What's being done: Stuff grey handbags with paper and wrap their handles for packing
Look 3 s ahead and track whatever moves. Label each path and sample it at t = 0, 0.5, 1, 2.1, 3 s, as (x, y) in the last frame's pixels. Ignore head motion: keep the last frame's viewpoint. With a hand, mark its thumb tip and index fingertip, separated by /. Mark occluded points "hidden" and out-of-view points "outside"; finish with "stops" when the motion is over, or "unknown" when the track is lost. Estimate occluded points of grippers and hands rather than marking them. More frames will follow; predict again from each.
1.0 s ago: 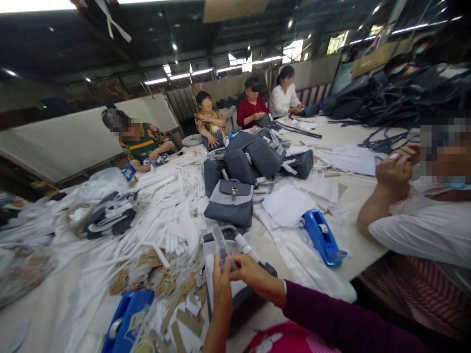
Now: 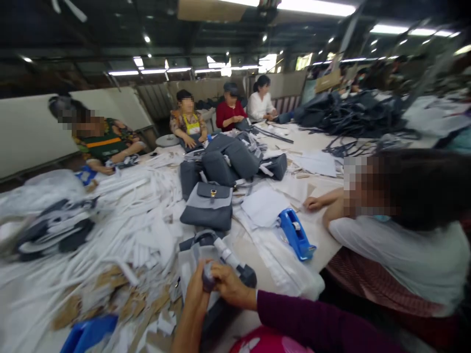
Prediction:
grey two-tone handbag: (213, 286) (211, 290) (212, 286) (211, 299) (214, 300)
white protective strap wrap: (209, 272) (202, 275) (203, 276) (200, 273) (207, 304)
left hand: (204, 260)/(212, 262) (196, 261)/(206, 264) (198, 260)/(204, 259) (193, 281)/(190, 275) (204, 287)/(205, 287)
right hand: (207, 294)/(214, 290) (212, 289)/(209, 289) (209, 289)/(205, 284) (203, 284)/(204, 283) (201, 297)/(205, 300)

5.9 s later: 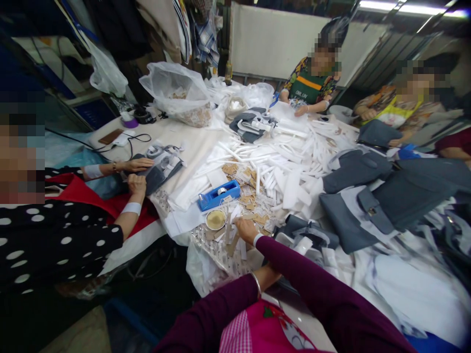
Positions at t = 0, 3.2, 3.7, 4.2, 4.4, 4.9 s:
brown cardboard strip: hidden (247, 232) (250, 230) (288, 209) (327, 255) (308, 259)
right hand: (240, 230)/(236, 225) (248, 231)/(249, 230) (252, 226)/(254, 227) (290, 216)/(284, 215) (330, 262)/(326, 263) (304, 264)/(303, 261)

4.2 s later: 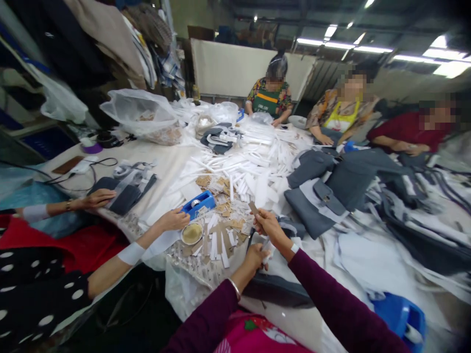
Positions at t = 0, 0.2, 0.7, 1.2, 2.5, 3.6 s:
brown cardboard strip: (254, 209) (292, 245) (280, 253) (276, 249) hidden hidden
right hand: (255, 215)/(252, 216) (294, 250)/(292, 252) (278, 259)/(276, 256) (275, 252)/(280, 248) (270, 244)/(269, 247) (267, 244)/(265, 248)

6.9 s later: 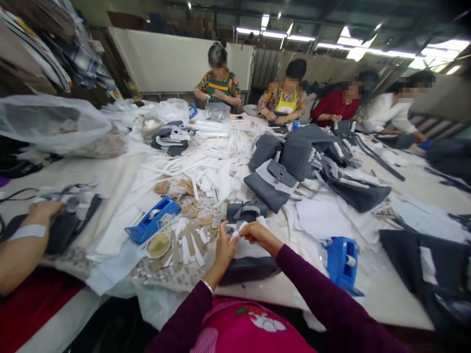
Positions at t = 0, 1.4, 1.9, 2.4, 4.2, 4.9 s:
grey two-tone handbag: (248, 247) (247, 245) (250, 244) (259, 243) (268, 274) (253, 272)
white protective strap wrap: (236, 232) (238, 233) (239, 231) (244, 247) stops
left hand: (237, 237)/(229, 225) (236, 236)/(237, 235) (239, 234)/(237, 234) (225, 234)/(222, 231) (254, 236)/(257, 228) (212, 215)/(213, 214)
right hand: (242, 235)/(243, 236) (238, 240)/(238, 232) (235, 234)/(236, 233) (263, 234)/(262, 225) (286, 252)/(283, 253) (273, 234)/(270, 230)

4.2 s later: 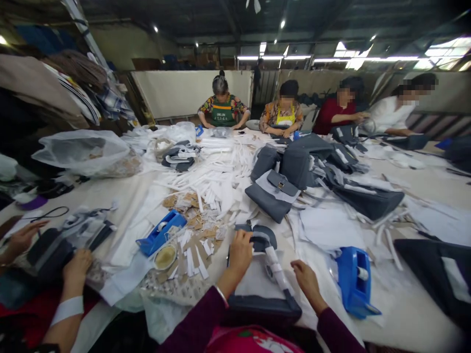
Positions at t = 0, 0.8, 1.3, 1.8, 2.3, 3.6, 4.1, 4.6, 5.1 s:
grey two-tone handbag: (261, 279) (254, 280) (273, 269) stops
small clear plastic sleeve: hidden hidden hidden hidden (192, 184) (277, 209) (283, 201) (299, 205) (309, 214)
left hand: (256, 246)/(258, 238) (217, 226)/(218, 225) unknown
right hand: (291, 264)/(288, 265) (276, 245)/(273, 241) (283, 252)/(279, 251) (289, 255)/(284, 252) (271, 226)/(266, 223) (276, 204)/(271, 210) (289, 205)/(283, 207) (303, 208)/(299, 210) unknown

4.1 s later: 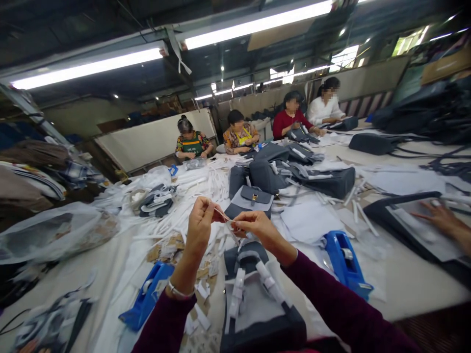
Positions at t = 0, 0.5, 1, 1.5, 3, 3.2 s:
small clear plastic sleeve: (228, 224) (241, 222) (251, 226) (262, 230) (250, 254) (250, 253)
left hand: (216, 203)/(214, 208) (227, 205)/(226, 211) unknown
right hand: (235, 225)/(234, 227) (245, 223)/(245, 225) unknown

